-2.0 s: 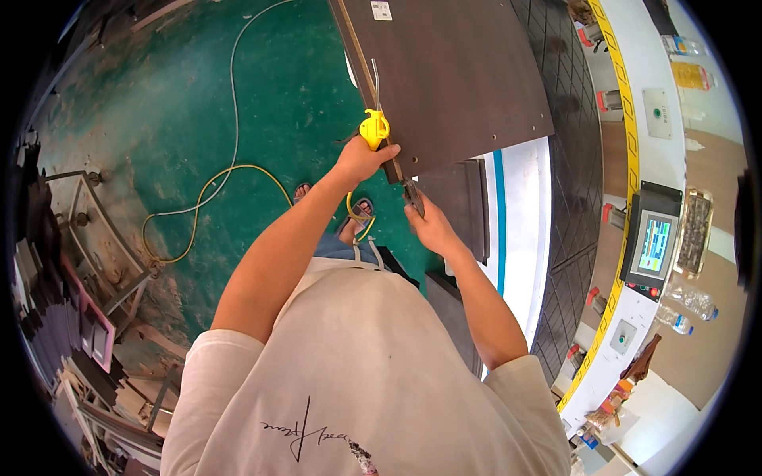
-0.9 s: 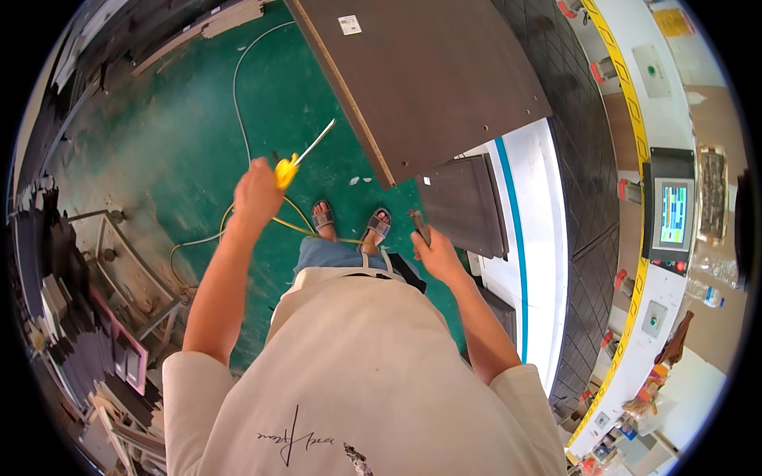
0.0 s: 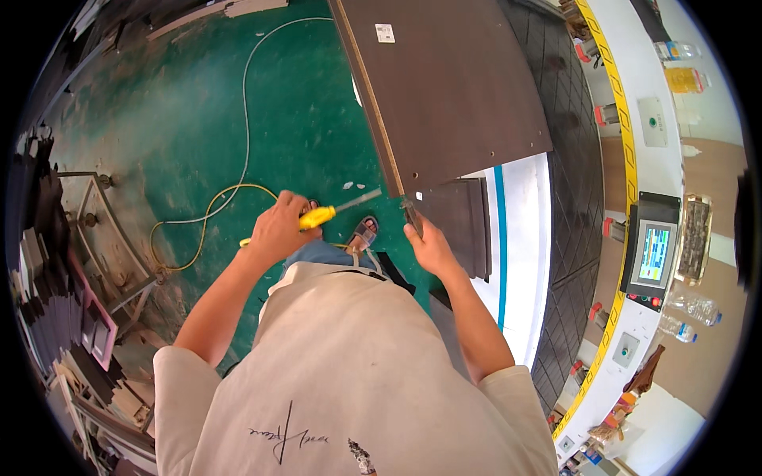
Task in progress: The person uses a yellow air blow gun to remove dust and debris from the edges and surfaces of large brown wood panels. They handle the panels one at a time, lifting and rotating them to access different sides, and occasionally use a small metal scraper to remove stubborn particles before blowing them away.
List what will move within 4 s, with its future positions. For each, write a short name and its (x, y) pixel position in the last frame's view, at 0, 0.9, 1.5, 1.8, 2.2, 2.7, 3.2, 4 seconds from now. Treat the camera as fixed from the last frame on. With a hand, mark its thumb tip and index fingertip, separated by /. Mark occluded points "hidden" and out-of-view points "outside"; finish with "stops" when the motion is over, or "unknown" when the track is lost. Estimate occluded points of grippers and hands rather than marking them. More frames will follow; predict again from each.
yellow air blow gun: (317, 217) (289, 202) (364, 144) stops
metal end-cutting pliers: (412, 217) (427, 230) (400, 226) (387, 205) stops
left hand: (315, 234)/(303, 209) (299, 212)/(285, 215) (391, 164)/(375, 170) stops
right hand: (407, 226)/(411, 208) (433, 237)/(417, 248) (392, 234)/(388, 235) (382, 215)/(386, 209) (379, 210)/(383, 214) (383, 211)/(390, 217) (378, 209)/(382, 211) (379, 209)/(389, 214)

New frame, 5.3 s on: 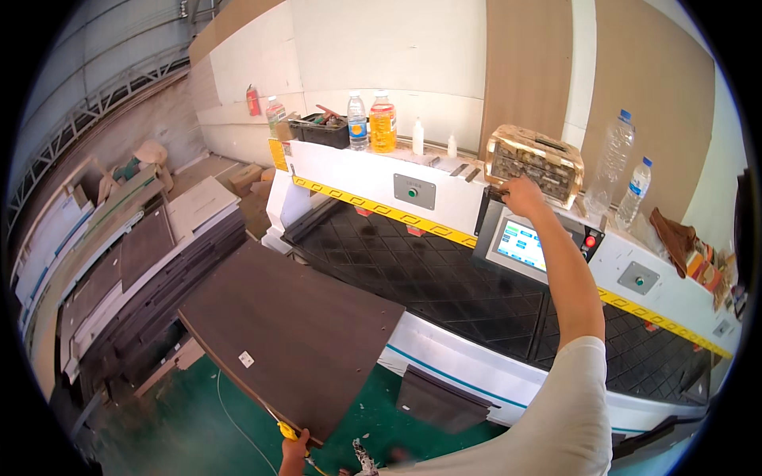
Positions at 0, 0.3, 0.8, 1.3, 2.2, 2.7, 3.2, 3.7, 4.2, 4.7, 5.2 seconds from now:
yellow air blow gun: (287, 431) (285, 433) (286, 436) (240, 469) (287, 472) outside (140, 393) (138, 366) (155, 340) (150, 339) (133, 295)
small flat metal scraper: (473, 174) (452, 171) (397, 276) (349, 406) (386, 323) (326, 445) (376, 381) (431, 318) (301, 265) (260, 244) (177, 312)
left hand: (306, 429)/(300, 431) (304, 433)/(299, 436) (308, 434)/(304, 439) (276, 461)/(250, 446) (298, 464)/(276, 433) outside/(210, 449) (160, 398)/(160, 382) (152, 365)/(152, 366) (164, 338)/(167, 345) (160, 337)/(164, 343) (141, 294)/(148, 297)
right hand: (505, 197)/(502, 191) (456, 180)/(457, 170) (407, 261)/(409, 267) (355, 413)/(354, 409) (386, 325)/(388, 325) (327, 443)/(328, 441) (372, 382)/(378, 380) (423, 318)/(430, 318) (297, 267)/(302, 269) (258, 247)/(261, 247) (179, 315)/(178, 314)

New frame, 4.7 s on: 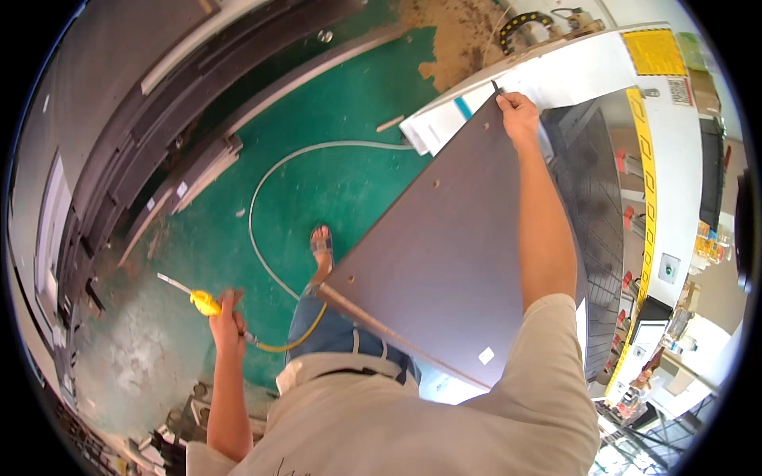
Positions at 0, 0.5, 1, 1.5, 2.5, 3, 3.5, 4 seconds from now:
yellow air blow gun: (205, 303) (162, 318) outside outside (288, 200) (202, 209) (641, 9) (469, 85)
large brown wood panel: (464, 250) (464, 250) (464, 250) (464, 250) (482, 247) (484, 321) (588, 242) (544, 223)
small flat metal scraper: (497, 89) (324, 288) hidden hidden (506, 377) (507, 445) (559, 395) (598, 342)
left hand: (228, 293)/(231, 288) (191, 305)/(201, 277) outside outside (308, 220)/(290, 212) (267, 257)/(285, 204) (662, 42)/(626, 38) (494, 111)/(471, 107)
right hand: (498, 99)/(499, 99) (334, 294)/(332, 294) (307, 324)/(308, 322) (439, 354)/(440, 356) (507, 379)/(505, 375) (507, 447)/(505, 444) (615, 397)/(617, 392) (595, 344)/(595, 340)

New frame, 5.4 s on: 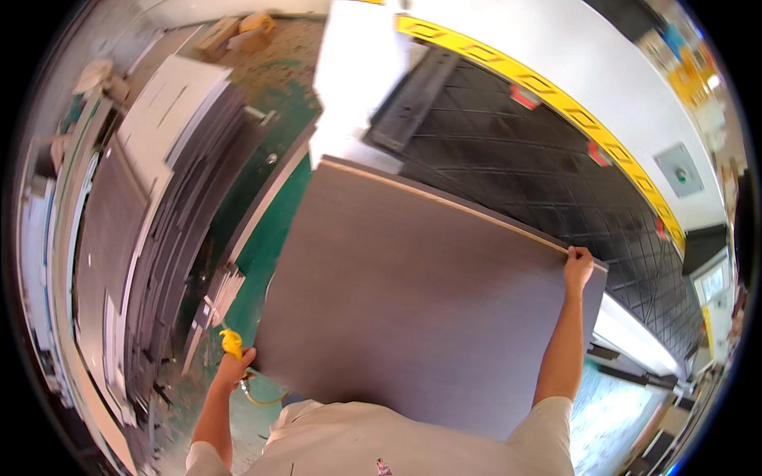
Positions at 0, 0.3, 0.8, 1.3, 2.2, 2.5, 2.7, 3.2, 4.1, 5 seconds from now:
yellow air blow gun: (232, 343) (244, 351) (253, 344) (232, 390) (335, 471) (348, 468) (375, 465) (416, 465) (452, 464) (433, 471)
small flat metal scraper: (571, 251) (523, 275) (394, 322) (256, 349) (274, 368) (403, 418) (479, 431) (545, 419) (583, 292) (562, 422)
left hand: (253, 353)/(253, 353) (262, 358)/(263, 360) (263, 354)/(264, 357) (246, 386)/(249, 385) (346, 465)/(344, 465) (359, 463)/(349, 461) (390, 463)/(386, 458) (434, 462)/(430, 460) (463, 465)/(453, 464) (440, 475)/(428, 467)
right hand: (570, 247)/(571, 250) (415, 182)/(420, 185) (292, 262)/(296, 262) (265, 356)/(265, 353) (280, 367)/(282, 366) (397, 411)/(397, 411) (493, 425)/(492, 427) (552, 421)/(553, 420) (586, 295)/(587, 294) (566, 419)/(563, 422)

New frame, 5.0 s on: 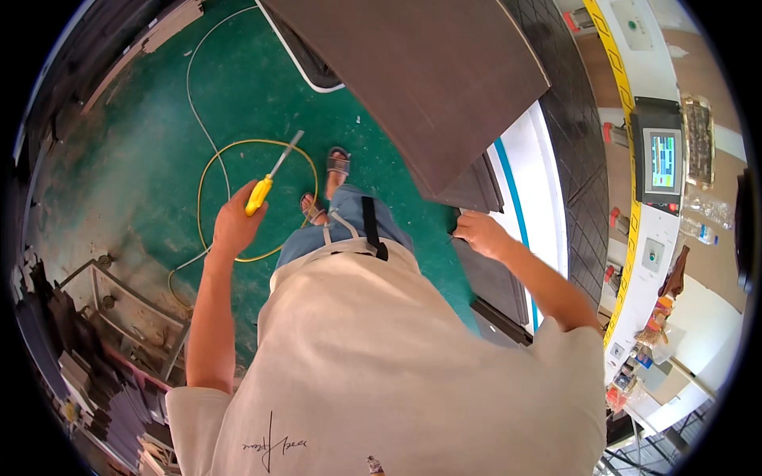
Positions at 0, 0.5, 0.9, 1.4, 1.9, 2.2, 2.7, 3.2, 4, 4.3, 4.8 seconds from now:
yellow air blow gun: (258, 194) (256, 119) (165, 25) outside outside outside outside stops
small flat metal scraper: (456, 226) (397, 113) (324, 27) outside outside outside outside outside outside stops
left hand: (263, 207)/(256, 184) (241, 131)/(224, 135) (166, 30)/(154, 47) outside/(145, 2) outside outside outside stops
right hand: (462, 226)/(458, 227) (396, 115)/(396, 118) (323, 25)/(324, 29) outside outside outside outside outside outside outside/(213, 2) outside

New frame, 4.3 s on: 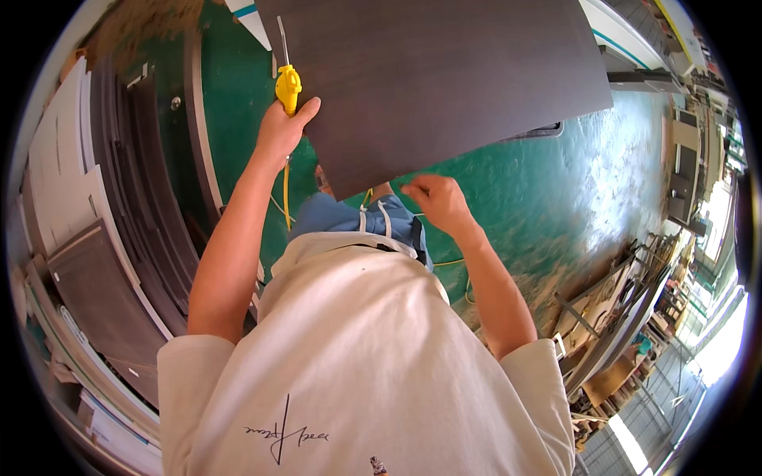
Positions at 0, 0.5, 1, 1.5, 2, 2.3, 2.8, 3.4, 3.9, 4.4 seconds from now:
yellow air blow gun: (288, 88) (288, 89) (287, 89) (271, 103) (557, 133) (601, 143) (642, 98) (667, 61) (656, 40) (653, 34)
small flat metal scraper: (409, 176) (422, 174) (436, 173) (516, 181) (640, 210) (684, 224) (629, 192) (644, 183) hidden hidden
left hand: (318, 100)/(305, 110) (317, 100)/(305, 112) (318, 99)/(305, 111) (300, 112)/(276, 120) (562, 157)/(549, 150) (604, 161)/(592, 154) (647, 111)/(638, 110) (668, 75)/(664, 68) (657, 49)/(652, 43) (654, 42)/(650, 37)
right hand: (410, 188)/(411, 191) (409, 175)/(415, 182) (439, 175)/(440, 182) (521, 179)/(513, 178) (687, 290)/(692, 282) (683, 208)/(678, 210) (628, 187)/(625, 188) (643, 179)/(642, 180) (645, 166)/(645, 167) (655, 163)/(652, 166)

